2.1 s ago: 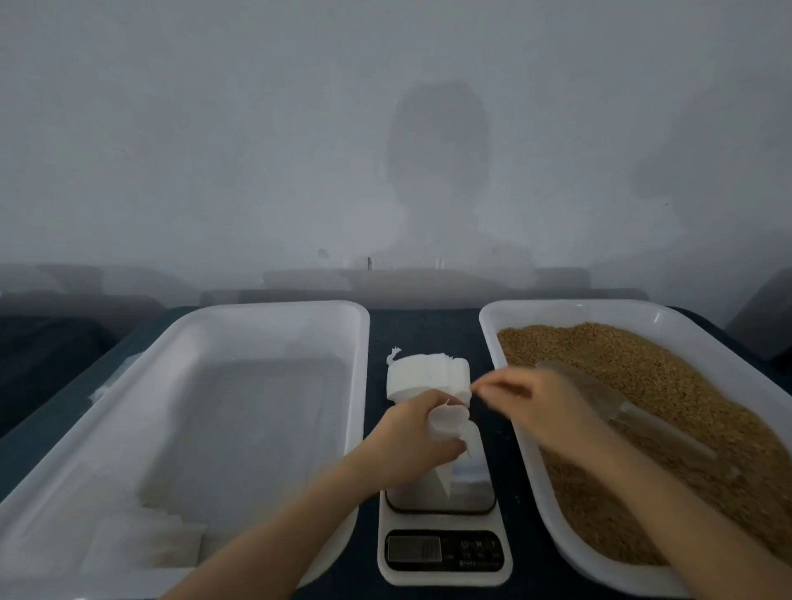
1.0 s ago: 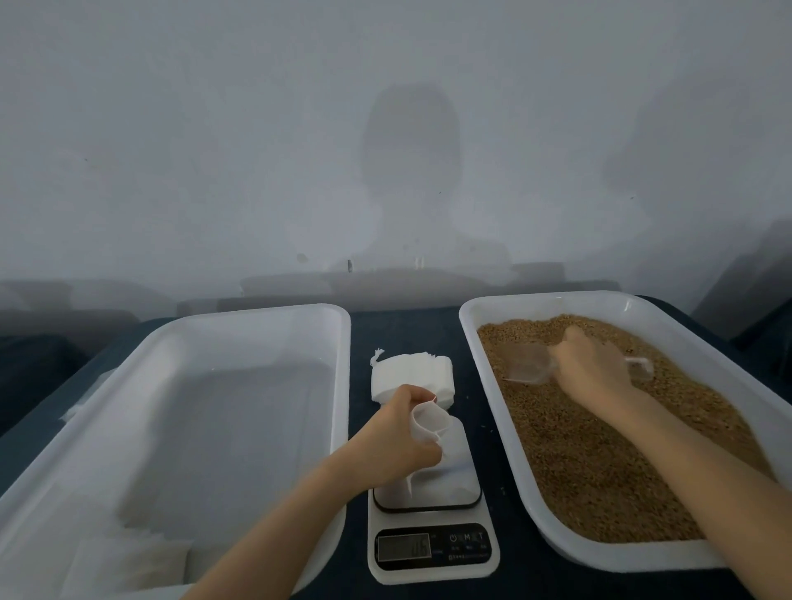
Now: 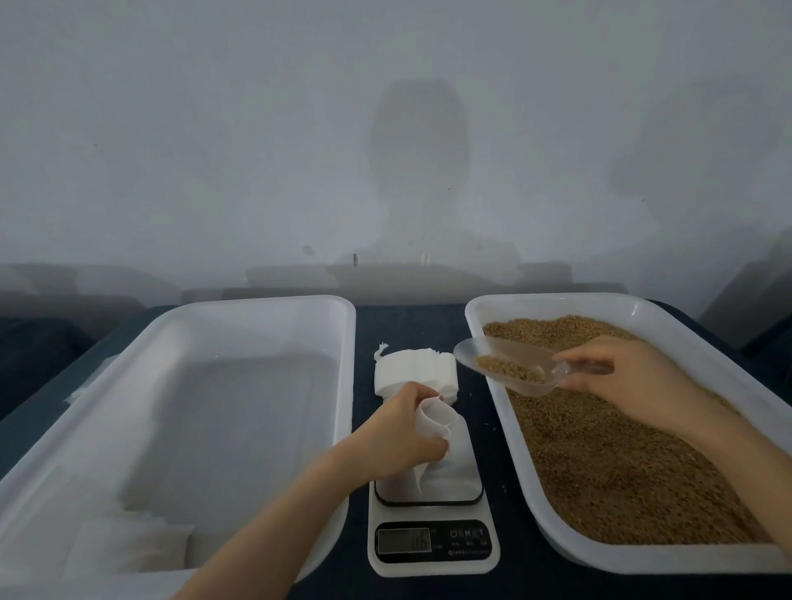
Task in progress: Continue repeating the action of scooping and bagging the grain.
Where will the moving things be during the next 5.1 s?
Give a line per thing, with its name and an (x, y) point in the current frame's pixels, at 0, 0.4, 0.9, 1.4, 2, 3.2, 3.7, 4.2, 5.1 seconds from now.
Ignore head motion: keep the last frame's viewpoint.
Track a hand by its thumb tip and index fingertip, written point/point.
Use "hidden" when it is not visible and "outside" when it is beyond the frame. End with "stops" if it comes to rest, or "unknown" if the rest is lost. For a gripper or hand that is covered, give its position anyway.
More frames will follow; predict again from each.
clear plastic scoop: (542, 370) (530, 387) (524, 380) (510, 369) (483, 369) (603, 383) (578, 397) (586, 397) (536, 377)
left hand: (449, 442)/(440, 392) (455, 438)/(439, 388) (460, 433)/(442, 390) (469, 425)/(452, 392) (462, 432)/(439, 380) (447, 425)/(435, 389) (447, 426)/(436, 393) (447, 425)/(437, 395) (452, 431)/(440, 391)
right hand: (556, 384)/(546, 362) (544, 398)/(528, 368) (528, 381)/(512, 353) (507, 366)/(489, 344) (509, 341)/(490, 346) (618, 395)/(599, 368) (579, 401)/(575, 380) (593, 408)/(588, 388) (550, 387)/(533, 359)

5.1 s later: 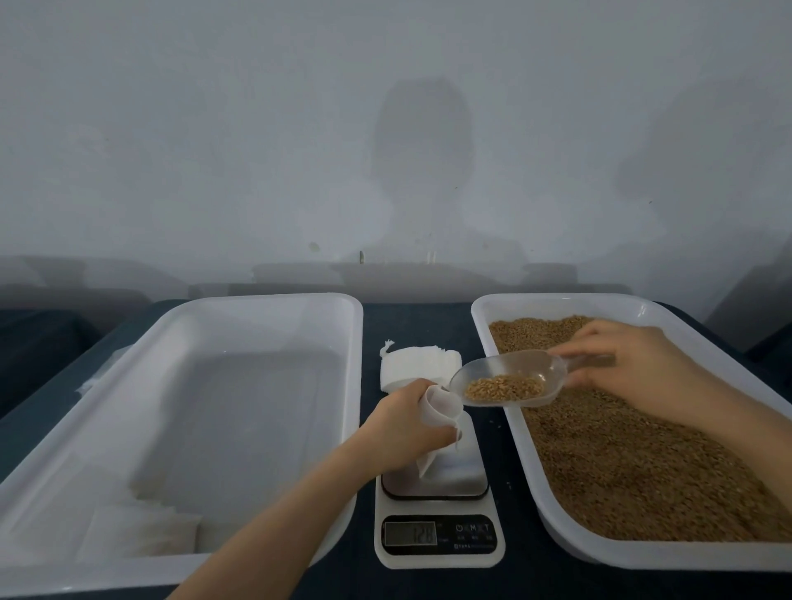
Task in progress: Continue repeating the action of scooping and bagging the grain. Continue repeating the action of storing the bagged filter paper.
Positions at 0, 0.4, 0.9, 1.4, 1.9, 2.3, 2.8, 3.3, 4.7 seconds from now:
clear plastic scoop: (544, 375) (515, 369) (479, 363) (488, 359) (559, 383) (572, 400) (592, 425) stops
left hand: (458, 427)/(447, 388) (463, 425)/(450, 391) (459, 424)/(442, 406) (459, 420)/(439, 395) (454, 415)/(436, 384) (452, 415)/(434, 383) (456, 412)/(430, 382) (451, 413)/(429, 378) (428, 414)/(419, 400)
right hand: (557, 385)/(541, 357) (523, 366)/(504, 340) (510, 365)/(488, 348) (523, 363)/(504, 339) (563, 386)/(584, 404) (493, 375)/(491, 355) (436, 402)/(437, 397) (449, 395)/(445, 398) (469, 397)/(457, 376)

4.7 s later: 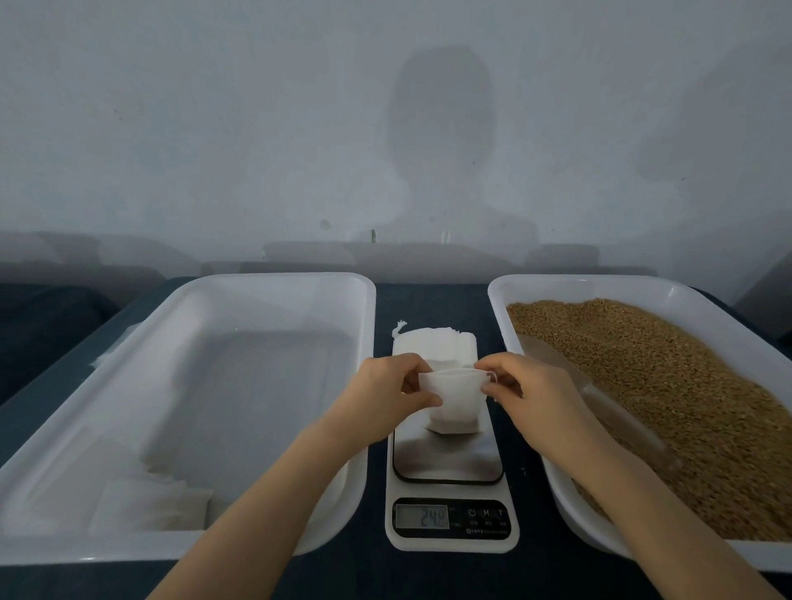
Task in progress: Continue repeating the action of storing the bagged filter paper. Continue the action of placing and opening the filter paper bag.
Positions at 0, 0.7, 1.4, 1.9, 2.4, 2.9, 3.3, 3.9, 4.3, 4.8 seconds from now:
white filter paper bag: (454, 400) (453, 401) (410, 394) (186, 488) (171, 497) (161, 466) (186, 477) stops
white filter paper bag: hidden hidden hidden hidden hidden hidden hidden (445, 342) (399, 288) (456, 362)
left hand: (441, 396)/(432, 381) (442, 395)/(433, 380) (433, 354)/(403, 385) (205, 443)/(237, 410) (171, 490)/(185, 422) (242, 477)/(243, 464) (433, 331)/(420, 329) (420, 323)/(418, 334) (374, 284)/(379, 290) (416, 367)/(413, 354)
right hand: (485, 380)/(473, 358) (483, 378)/(472, 359) (496, 354)/(486, 341) (500, 353)/(485, 341) (502, 351)/(487, 340) (502, 352)/(489, 341) (505, 351)/(493, 340) (502, 353)/(487, 345) (496, 350)/(482, 345) (488, 356)/(474, 355)

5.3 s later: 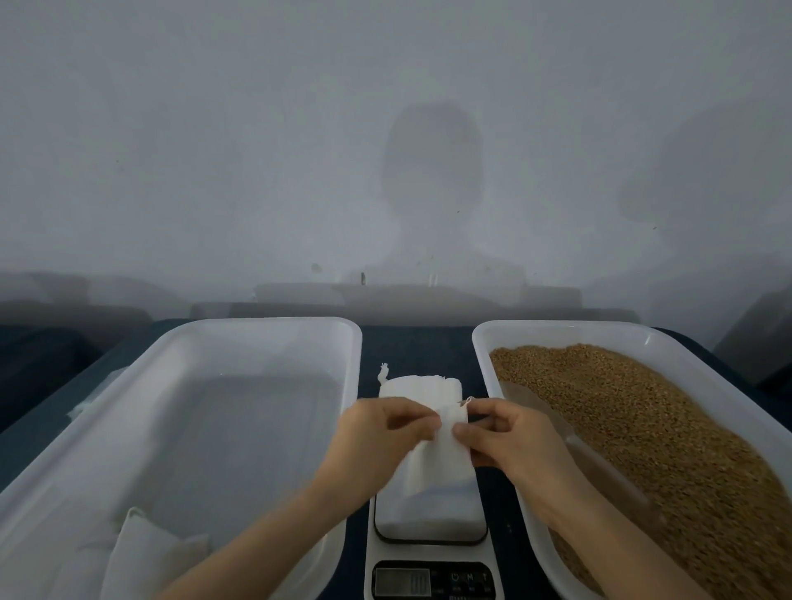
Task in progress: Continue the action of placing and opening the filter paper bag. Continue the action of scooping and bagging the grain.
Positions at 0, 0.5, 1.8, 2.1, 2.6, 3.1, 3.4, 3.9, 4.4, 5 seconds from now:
clear plastic scoop: (569, 437) (569, 437) (569, 437) (569, 437) (569, 437) (587, 423) (595, 402) (548, 385) (587, 397) (531, 429)
white filter paper bag: (439, 450) (445, 473) (445, 444) (443, 440) (433, 435) (436, 445) (436, 447) (440, 447) (442, 456) (439, 457)
left hand: (438, 421)/(445, 419) (457, 425)/(471, 438) (455, 480)/(444, 417) (451, 465)/(443, 424) (453, 451)/(442, 400) (455, 455)/(443, 404) (456, 457)/(444, 409) (457, 460)/(444, 407) (461, 468)/(450, 415) (460, 469)/(448, 416)
right hand: (451, 426)/(453, 406) (450, 417)/(463, 408) (434, 441)/(430, 442) (446, 434)/(443, 451) (568, 429)/(579, 402) (601, 440)/(610, 435) (600, 407)/(612, 410) (564, 389)/(569, 402) (617, 411)/(599, 386) (581, 418)/(552, 391)

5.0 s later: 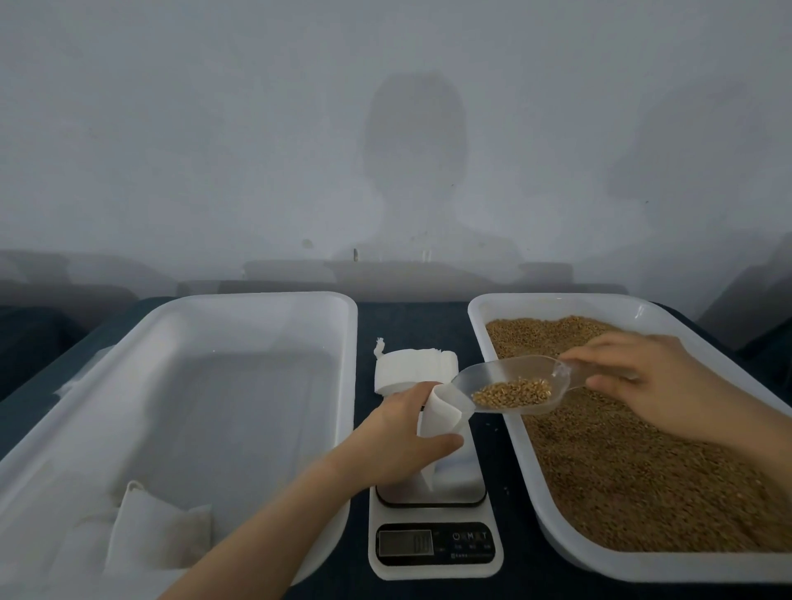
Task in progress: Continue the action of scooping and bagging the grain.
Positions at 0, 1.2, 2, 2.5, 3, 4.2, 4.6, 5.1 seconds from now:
clear plastic scoop: (552, 380) (514, 384) (498, 369) (462, 359) (575, 308) (585, 353) (613, 361) (575, 355)
left hand: (461, 435)/(448, 385) (476, 437)/(449, 389) (473, 423)/(450, 382) (466, 430)/(441, 384) (454, 427)/(442, 396) (460, 431)/(452, 407) (458, 431)/(456, 408) (459, 433)/(459, 406)
right hand: (580, 383)/(553, 357) (535, 360)/(504, 339) (519, 336)/(493, 331) (503, 332)/(483, 330) (638, 329)/(604, 290) (598, 356)/(592, 345) (638, 372)/(622, 346) (606, 358)/(575, 329)

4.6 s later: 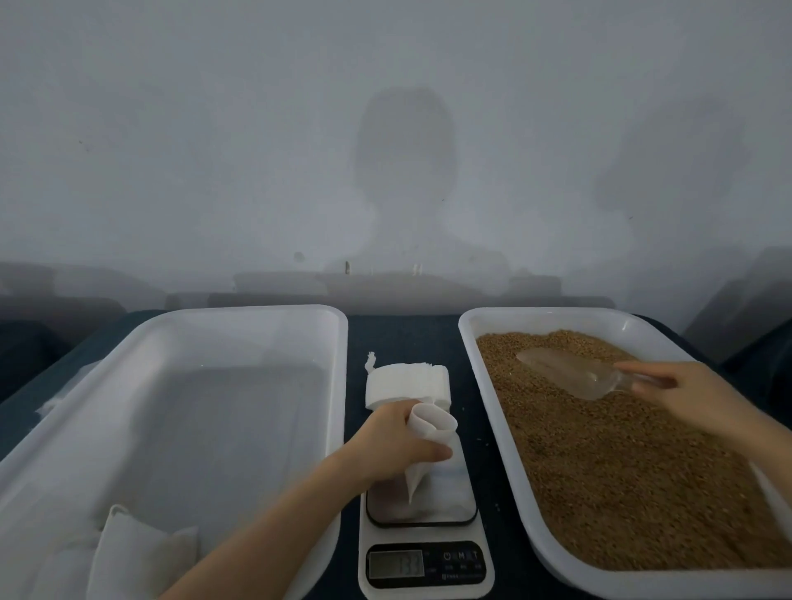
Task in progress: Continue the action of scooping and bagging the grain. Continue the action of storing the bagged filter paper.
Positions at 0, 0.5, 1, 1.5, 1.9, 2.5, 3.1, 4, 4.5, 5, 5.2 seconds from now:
clear plastic scoop: (600, 379) (564, 372) (522, 383) (507, 379) (491, 374) (491, 377) (514, 336) (536, 401) hidden hidden hidden
left hand: (448, 448)/(447, 425) (449, 451)/(449, 423) (457, 447)/(444, 419) (463, 445)/(447, 412) (461, 445)/(441, 411) (460, 449)/(441, 413) (458, 448)/(441, 413) (451, 443)/(442, 413) (438, 437)/(443, 423) (429, 435)/(445, 418) (420, 439)/(443, 405)
right hand: (625, 387)/(609, 362) (593, 375)/(562, 346) (550, 372)/(520, 354) (524, 356)/(488, 343) (554, 360)/(491, 348) (563, 359)/(501, 339) (583, 343)/(537, 310) (532, 400)/(515, 371) (481, 405)/(439, 413) (460, 429)/(446, 431) (453, 429)/(448, 435)

